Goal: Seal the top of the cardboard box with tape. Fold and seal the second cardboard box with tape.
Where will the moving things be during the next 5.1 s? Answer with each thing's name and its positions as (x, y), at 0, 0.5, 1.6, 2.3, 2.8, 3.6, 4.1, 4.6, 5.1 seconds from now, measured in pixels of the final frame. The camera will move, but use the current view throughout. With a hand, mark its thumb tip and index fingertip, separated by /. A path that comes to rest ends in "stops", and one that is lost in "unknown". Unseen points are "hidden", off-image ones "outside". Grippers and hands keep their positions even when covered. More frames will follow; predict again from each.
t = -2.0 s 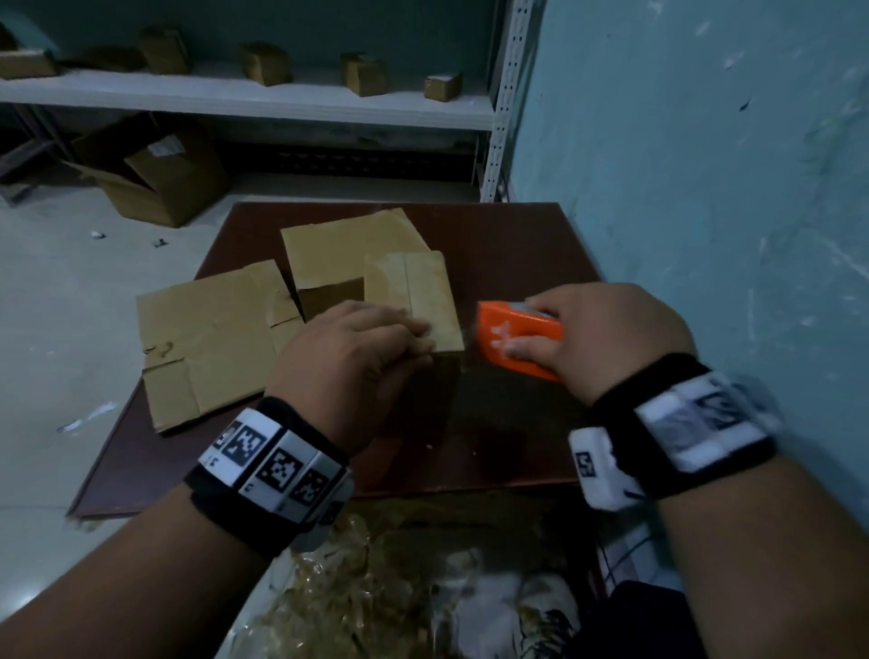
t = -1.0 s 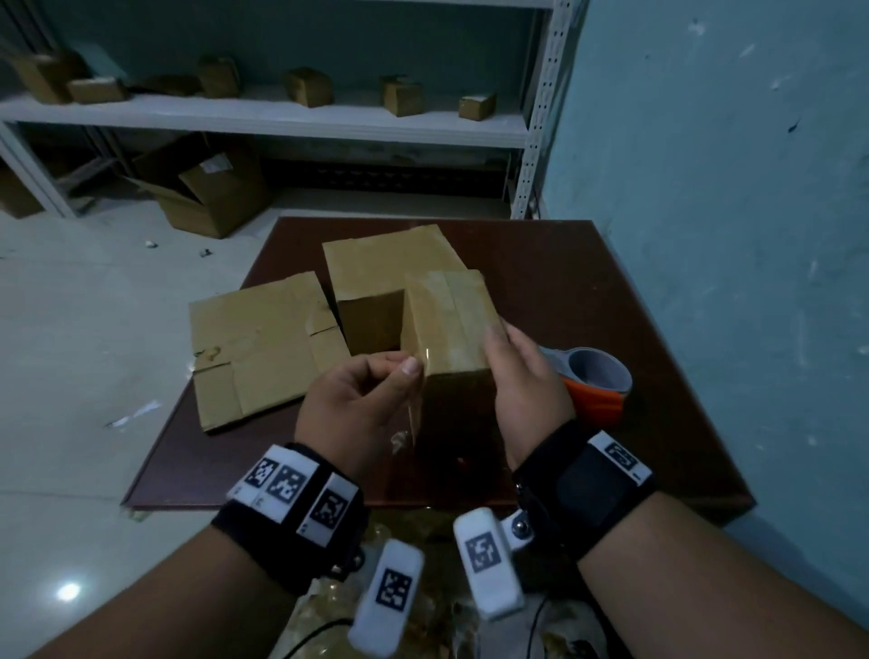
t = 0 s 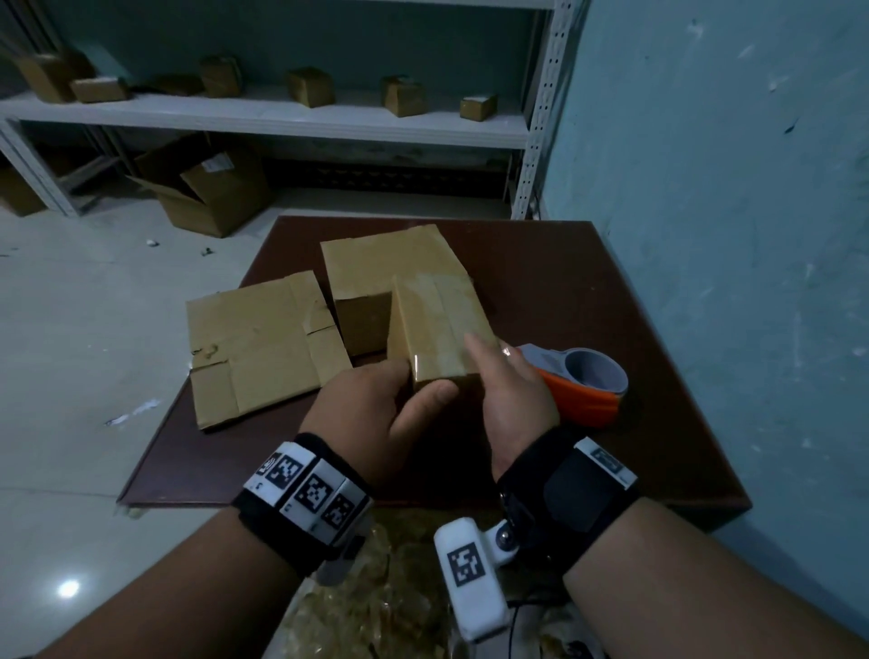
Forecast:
small cardboard box: (440, 347) (435, 353) (423, 368) (368, 369) (392, 335) (418, 382) (418, 384) (406, 384) (417, 389)
left hand: (445, 379)/(419, 401) (399, 347)/(401, 413) (394, 370)/(400, 425) (349, 354)/(315, 336) (347, 370)/(334, 329) (359, 355)/(359, 333) (402, 373)/(400, 385) (393, 366)/(389, 403) (386, 366)/(380, 363)
right hand: (461, 334)/(456, 342) (491, 335)/(468, 353) (471, 367)/(509, 312) (452, 335)/(432, 316) (449, 352)/(458, 334) (471, 352)/(458, 320) (472, 343)/(500, 302) (440, 378)/(451, 366) (470, 351)/(479, 315)

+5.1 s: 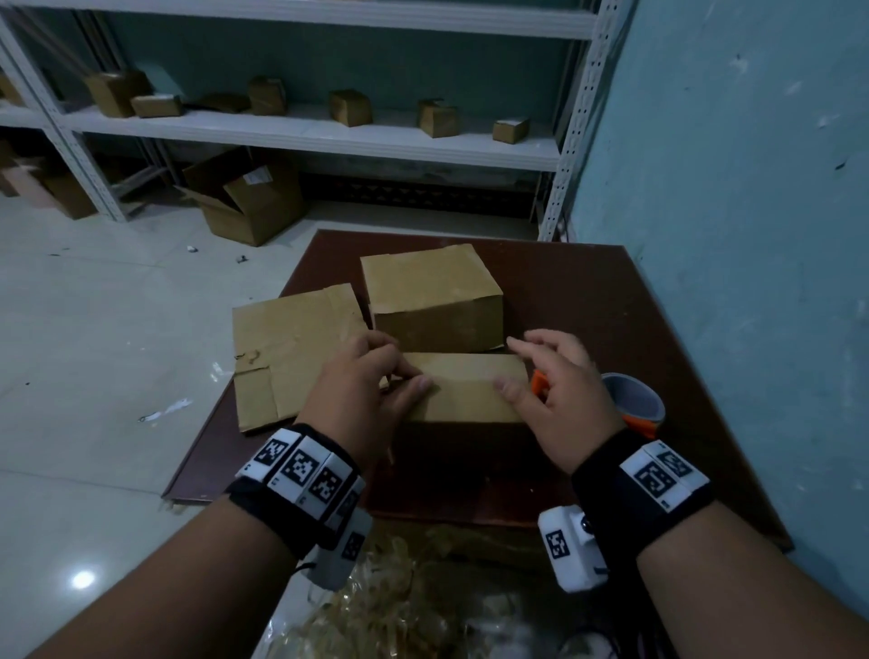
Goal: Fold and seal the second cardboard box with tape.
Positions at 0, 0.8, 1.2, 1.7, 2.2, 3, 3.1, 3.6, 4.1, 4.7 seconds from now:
small cardboard box: (462, 405) (464, 420) (474, 447) stops
orange tape dispenser: (618, 404) (587, 347) (513, 367) (498, 370) (527, 356) (515, 362) (514, 363) (506, 365) (506, 366) (492, 366)
left hand: (427, 381)/(421, 378) (433, 388)/(426, 394) (404, 312)/(455, 379) (438, 323)/(455, 362) (479, 382)/(466, 346) (485, 368)/(471, 341) (485, 371)/(470, 346) (471, 358)/(477, 369) (442, 308)/(447, 341) (442, 341)/(441, 368)
right hand: (510, 371)/(517, 335) (594, 313)/(582, 308) (516, 321)/(508, 340) (504, 335)/(493, 334) (538, 304)/(524, 334) (525, 314)/(510, 335) (526, 315)/(509, 335) (521, 318)/(508, 332) (519, 322)/(504, 336) (511, 332)/(494, 334)

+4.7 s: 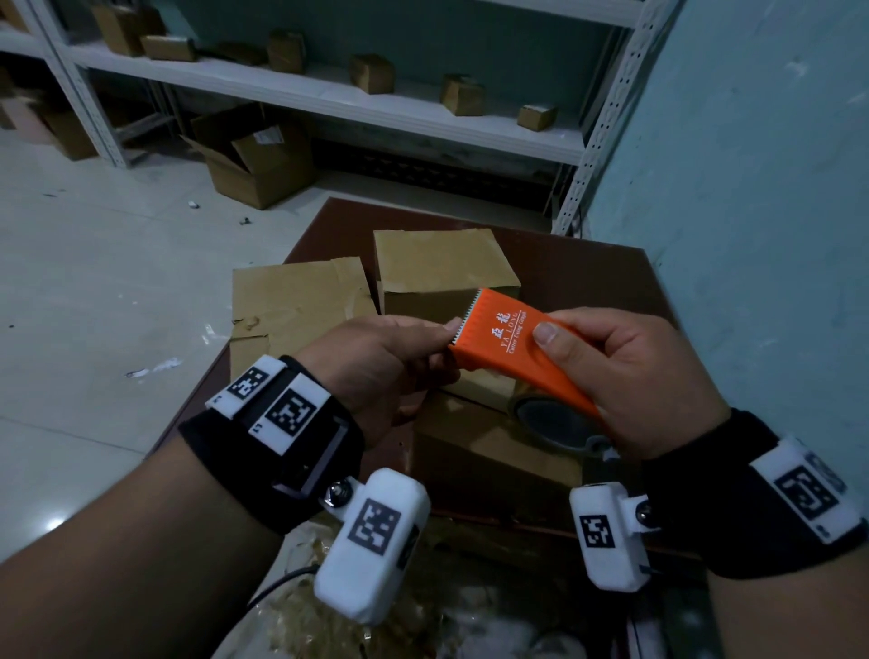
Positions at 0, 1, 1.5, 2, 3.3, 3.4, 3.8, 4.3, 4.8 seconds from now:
small cardboard box: (489, 442) (489, 442) (489, 442) (477, 444) (527, 447) (525, 444) (541, 455) (543, 436) (546, 439)
orange tape dispenser: (530, 363) (486, 382) (477, 384) (491, 375) (622, 439) (618, 434) (605, 431) (700, 445) (684, 460)
left hand: (464, 328)/(461, 357) (396, 385)/(402, 410) (413, 403)/(418, 393) (488, 430)/(474, 378) (467, 410)/(470, 371) (453, 395)/(460, 360) (558, 500)/(525, 352) (532, 470)/(515, 351) (534, 473)/(513, 354)
right hand: (544, 327)/(524, 327) (485, 341)/(501, 349) (463, 331)/(487, 345) (488, 319)/(509, 338) (631, 392)/(659, 420) (624, 391)/(654, 419) (618, 391)/(646, 416) (701, 410)/(732, 427) (650, 409)/(683, 411)

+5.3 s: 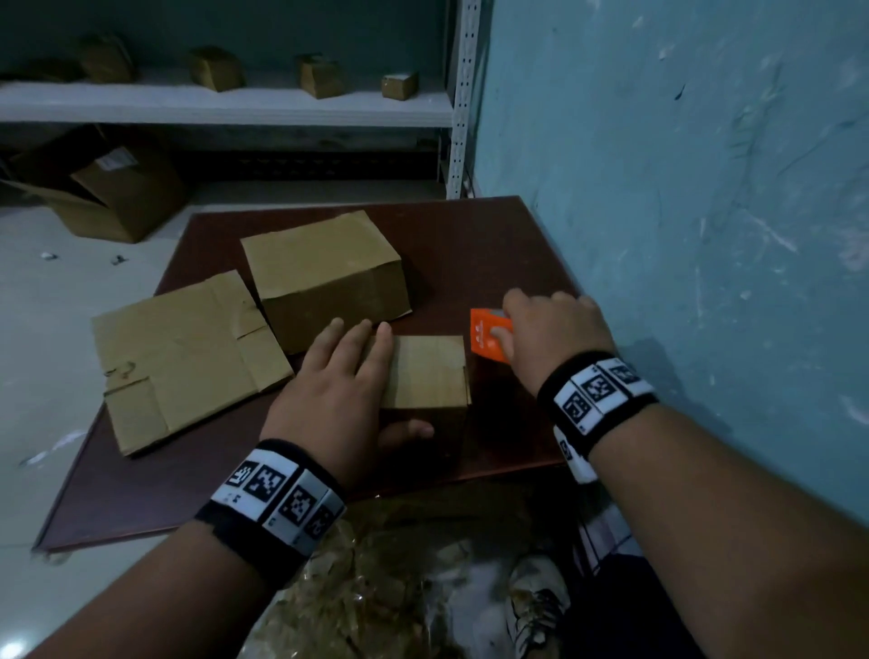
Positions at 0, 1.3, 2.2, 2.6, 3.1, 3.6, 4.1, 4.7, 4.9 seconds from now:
small cardboard box: (415, 391) (401, 389) (391, 395) (394, 395) (395, 390) (386, 395) (372, 357) (346, 365) (346, 365)
orange tape dispenser: (505, 337) (515, 349) (515, 349) (515, 349) (515, 349) (506, 350) (488, 321) (416, 347) (429, 351)
left hand: (434, 423)/(388, 321) (338, 339)/(338, 314) (372, 346)/(342, 335) (336, 342)/(343, 334) (329, 340)/(348, 340) (365, 335)/(346, 309) (392, 424)/(399, 351) (339, 353)/(336, 357) (335, 363)/(334, 372)
right hand: (490, 332)/(509, 319) (466, 329)/(442, 345) (409, 331)/(440, 319) (431, 337)/(434, 325) (430, 372)/(445, 327) (482, 328)/(511, 307) (491, 339)/(494, 288) (449, 384)/(404, 305) (456, 375)/(422, 304)

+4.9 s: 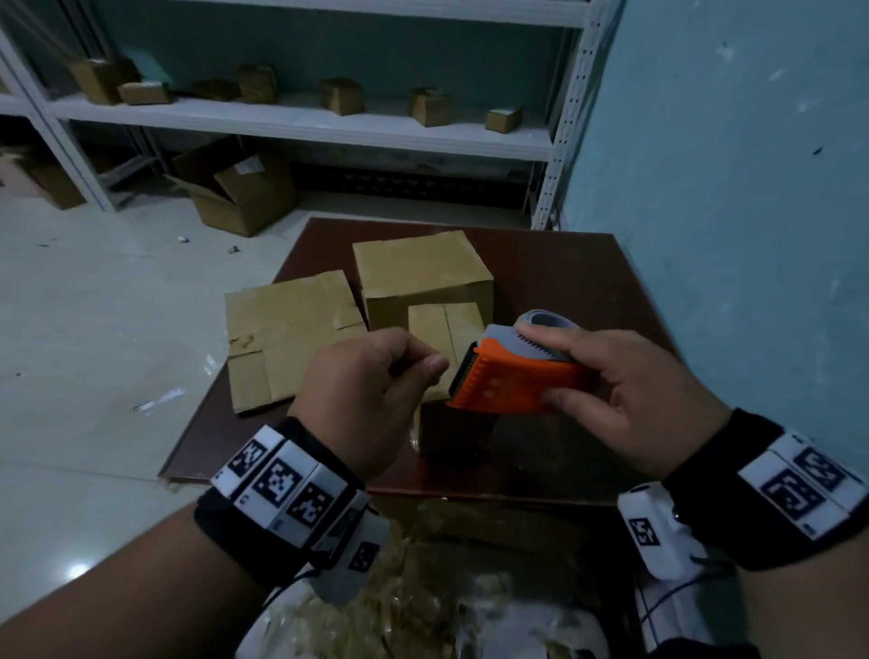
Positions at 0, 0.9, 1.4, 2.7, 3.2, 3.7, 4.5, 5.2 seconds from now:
small cardboard box: (445, 370) (445, 370) (464, 348) (463, 353) (465, 356) (463, 358) (461, 354) (451, 367)
orange tape dispenser: (519, 368) (560, 385) (569, 371) (598, 379) (559, 357) (547, 377) (580, 388) (580, 388)
left hand: (441, 362)/(440, 370) (429, 385)/(404, 399) (475, 385)/(479, 355) (464, 401)/(481, 380) (469, 406)/(482, 380) (468, 412)/(481, 386) (469, 409)/(486, 373) (449, 416)/(453, 401)
right hand: (546, 395)/(524, 322) (573, 404)/(550, 344) (579, 382)/(558, 329) (578, 378)/(582, 334) (548, 350)/(563, 322) (540, 345)/(536, 374) (493, 345)/(499, 321) (507, 351)/(498, 328)

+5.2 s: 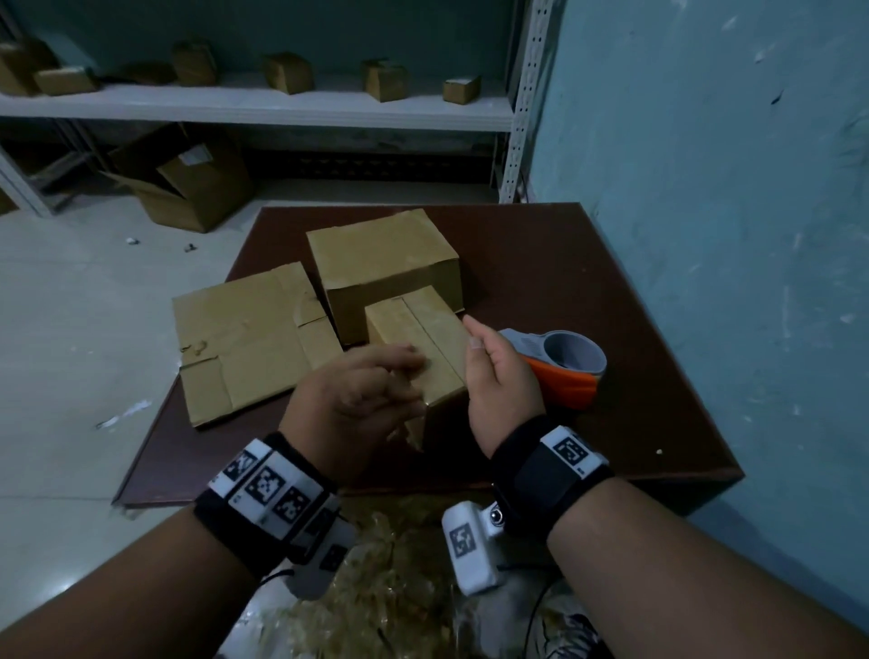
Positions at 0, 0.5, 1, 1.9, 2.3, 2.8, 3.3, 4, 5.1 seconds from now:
small cardboard box: (418, 357) (419, 357) (424, 352) (417, 361) (405, 358) (399, 353) (399, 353) (399, 353) (400, 338)
orange tape dispenser: (554, 365) (554, 365) (554, 365) (535, 359) (520, 322) (487, 352) (516, 372) (488, 380) (529, 362)
left hand: (420, 409)/(423, 392) (446, 420)/(431, 362) (432, 401)/(437, 350) (405, 398)/(434, 335) (426, 410)/(410, 371) (412, 348)/(415, 347) (353, 387)/(347, 385) (376, 369)/(360, 366) (397, 381)/(413, 355)
right hand: (476, 335)/(465, 310) (478, 329)/(463, 314) (459, 350)/(464, 316) (501, 379)/(526, 331) (522, 347)/(514, 280) (507, 374)/(474, 302) (521, 387)/(500, 318) (486, 401)/(479, 333) (523, 374)/(521, 314)

